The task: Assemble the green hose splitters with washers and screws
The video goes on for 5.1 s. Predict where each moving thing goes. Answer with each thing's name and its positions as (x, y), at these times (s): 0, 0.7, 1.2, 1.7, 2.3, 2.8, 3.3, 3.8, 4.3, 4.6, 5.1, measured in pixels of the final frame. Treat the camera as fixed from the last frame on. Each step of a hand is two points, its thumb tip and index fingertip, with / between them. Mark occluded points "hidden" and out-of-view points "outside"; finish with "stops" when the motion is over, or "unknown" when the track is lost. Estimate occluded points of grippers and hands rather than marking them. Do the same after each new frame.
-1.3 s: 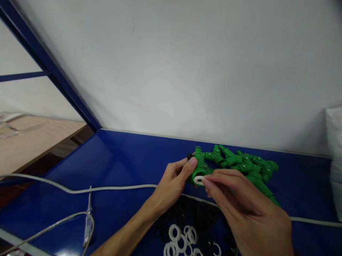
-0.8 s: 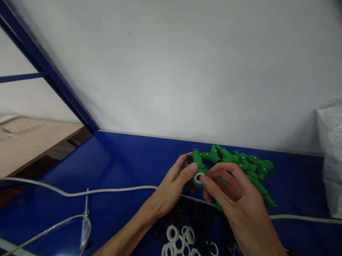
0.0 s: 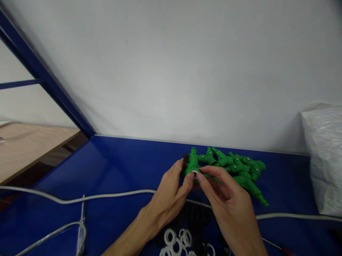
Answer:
green Y hose splitter with black knobs: (192, 163) (188, 164) (173, 156) (174, 160) (182, 160) (185, 167) (186, 165) (186, 166) (192, 170) (188, 169) (189, 168)
white washer: (194, 173) (186, 169) (173, 150) (177, 154) (187, 159) (190, 167) hidden hidden hidden hidden hidden
black threaded adapter ring: hidden hidden hidden (195, 204) (200, 173) (200, 171) (195, 170) (195, 175) (202, 182) (197, 177) (199, 180)
left hand: (193, 171)/(195, 165) (187, 168)/(189, 155) (173, 152)/(178, 153) (168, 149)/(178, 143) (186, 168)/(183, 145) (184, 166)/(188, 148) (188, 169)/(184, 146) (188, 167)/(185, 149) (196, 176)/(191, 152) (189, 170)/(187, 151) (194, 179)/(188, 152)
right hand: (198, 176)/(199, 173) (197, 175)/(195, 172) (190, 207)/(185, 194) (194, 210)/(187, 200) (199, 180)/(204, 165) (201, 179)/(202, 165) (199, 179)/(198, 166) (201, 182)/(193, 170) (204, 177)/(206, 195) (196, 185)/(196, 165) (195, 186)/(196, 177)

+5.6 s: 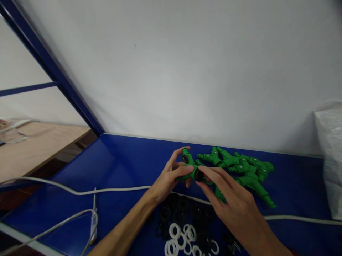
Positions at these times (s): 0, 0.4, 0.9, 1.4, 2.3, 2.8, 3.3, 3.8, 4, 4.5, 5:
green Y hose splitter with black knobs: (190, 164) (191, 164) (191, 165) (192, 166) (188, 164) (172, 162) (171, 163) (171, 165) (172, 166) (184, 169) (189, 173)
black threaded adapter ring: (199, 174) (202, 176) (201, 177) (202, 178) (185, 162) (176, 153) (173, 155) (174, 159) (174, 162) (193, 176) (194, 169)
small white washer: hidden hidden hidden hidden hidden hidden hidden hidden hidden (201, 188) (207, 179)
left hand: (194, 167)/(191, 149) (198, 172)/(192, 149) (197, 172)/(192, 149) (197, 171)/(193, 150) (200, 175)/(200, 172) (172, 148)/(181, 156) (169, 149)/(180, 156) (170, 151)/(180, 161) (170, 155)/(179, 165) (186, 165)/(198, 171) (189, 157)/(200, 158)
right hand: (200, 184)/(198, 169) (199, 181)/(204, 181) (197, 183)/(199, 181) (196, 183)/(198, 183) (199, 175)/(203, 194) (191, 218)/(195, 222) (195, 230)/(189, 230) (190, 237)/(183, 233) (188, 239)/(185, 238) (202, 185)/(200, 188) (207, 181)/(207, 180)

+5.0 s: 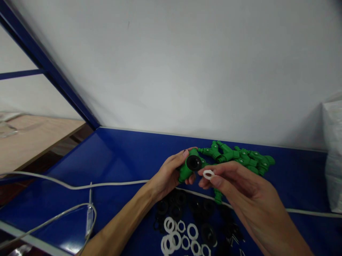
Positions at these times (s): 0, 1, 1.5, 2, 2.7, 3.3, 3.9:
green Y hose splitter with black knobs: (188, 168) (195, 165) (197, 166) (196, 166) (190, 167) (200, 160) (200, 164)
black threaded adapter ring: (194, 163) (200, 174) (200, 176) (199, 177) (193, 169) (201, 165) (198, 169)
small white washer: (208, 174) (204, 175) (203, 177) (202, 177) (193, 169) (201, 165) (197, 168)
left hand: (188, 150)/(199, 152) (198, 159)/(199, 148) (200, 162)/(200, 149) (199, 163)/(200, 150) (192, 154)/(200, 151) (199, 162)/(198, 151) (202, 167)/(192, 163)
right hand: (208, 176)/(207, 175) (206, 174)/(208, 177) (204, 173)/(211, 181) (204, 176)/(200, 172) (200, 178)/(196, 168) (203, 171)/(200, 160) (202, 174)/(197, 161)

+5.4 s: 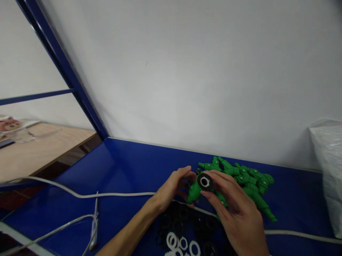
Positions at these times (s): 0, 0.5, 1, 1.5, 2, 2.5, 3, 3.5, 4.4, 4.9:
green Y hose splitter with black knobs: (197, 190) (201, 178) (200, 178) (199, 178) (197, 179) (198, 172) (196, 171) (198, 170) (149, 164) (148, 164)
black threaded adapter ring: (205, 182) (201, 183) (200, 183) (196, 184) (199, 186) (208, 181) (206, 178) (207, 179) (155, 166) (154, 166)
small white washer: (205, 182) (202, 182) (200, 183) (196, 184) (199, 185) hidden hidden hidden hidden hidden
left hand: (191, 168)/(203, 182) (202, 180)/(202, 167) (203, 184)/(202, 167) (197, 184)/(203, 167) (203, 187)/(202, 168) (203, 186)/(199, 174) (197, 184)/(189, 160) (195, 180)/(192, 168) (147, 168)/(147, 160) (208, 179)/(210, 180)
right hand: (206, 188)/(204, 177) (203, 189)/(199, 175) (204, 189)/(200, 176) (202, 190)/(197, 179) (205, 192)/(199, 180) (205, 188)/(207, 172) (204, 184)/(206, 173) (203, 184)/(207, 176) (216, 177)/(208, 178) (231, 177)/(226, 183)

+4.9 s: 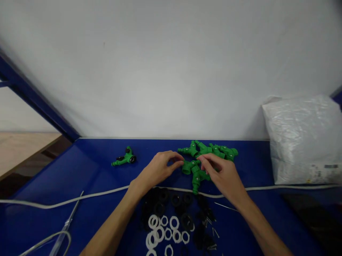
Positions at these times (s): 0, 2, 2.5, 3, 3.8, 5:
green Y hose splitter: (190, 167) (167, 153) (166, 154) (169, 160) (170, 169) (173, 169)
small black valve knob: hidden hidden hidden (183, 154) (183, 158) (179, 160)
left hand: (182, 162)/(184, 162) (163, 146)/(175, 145) (162, 146)/(174, 145) (166, 149)/(179, 149) (167, 153)/(180, 157) (175, 155)/(183, 169)

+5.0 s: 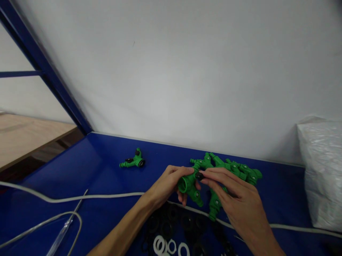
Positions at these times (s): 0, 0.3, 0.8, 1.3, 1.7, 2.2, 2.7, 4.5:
green Y hose splitter: (189, 184) (190, 184) (189, 183) (189, 183) (189, 183) (188, 183) (190, 175) (180, 173)
small black valve knob: (199, 176) (201, 175) (200, 175) (199, 175) (198, 174) (197, 175) hidden (181, 162)
left hand: (194, 168)/(202, 186) (193, 169)/(202, 186) (196, 166)/(197, 190) (195, 165)/(194, 189) (195, 166)/(193, 188) (195, 168)/(191, 187) (198, 169)/(199, 175) (178, 157)/(188, 162)

